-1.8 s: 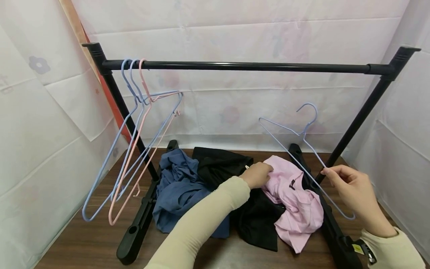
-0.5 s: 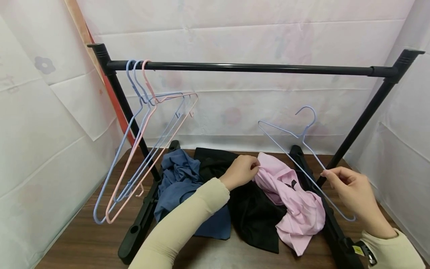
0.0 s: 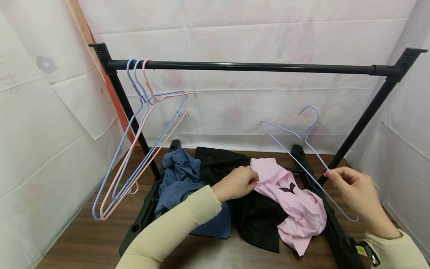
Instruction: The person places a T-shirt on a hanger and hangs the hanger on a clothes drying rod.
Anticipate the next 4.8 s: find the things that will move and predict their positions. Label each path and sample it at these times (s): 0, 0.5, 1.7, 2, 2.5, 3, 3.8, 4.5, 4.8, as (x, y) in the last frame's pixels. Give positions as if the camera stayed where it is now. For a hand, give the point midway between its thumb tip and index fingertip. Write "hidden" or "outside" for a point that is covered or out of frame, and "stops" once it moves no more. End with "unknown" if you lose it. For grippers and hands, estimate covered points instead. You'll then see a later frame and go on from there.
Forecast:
light blue wire hanger: (305, 150) (306, 151) (311, 153) (311, 153) (311, 154) (311, 154) (312, 156) (314, 159) (314, 160)
left hand: (252, 184) (249, 200) (280, 175) (279, 178) (273, 181) (268, 168) (260, 157) (256, 151) (247, 145)
right hand: (322, 176) (323, 177) (330, 179) (330, 179) (330, 179) (330, 179) (333, 182) (339, 186) (341, 188)

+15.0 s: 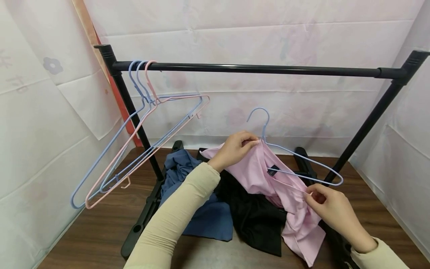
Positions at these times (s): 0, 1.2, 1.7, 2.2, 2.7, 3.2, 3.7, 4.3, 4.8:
pink T-shirt: (279, 188) (279, 189) (279, 189) (281, 184) (281, 181) (282, 180) (282, 179) (278, 179) (274, 179)
right hand: (302, 196) (300, 195) (300, 196) (315, 188) (328, 183) (337, 177) (330, 167) (310, 160) (290, 156)

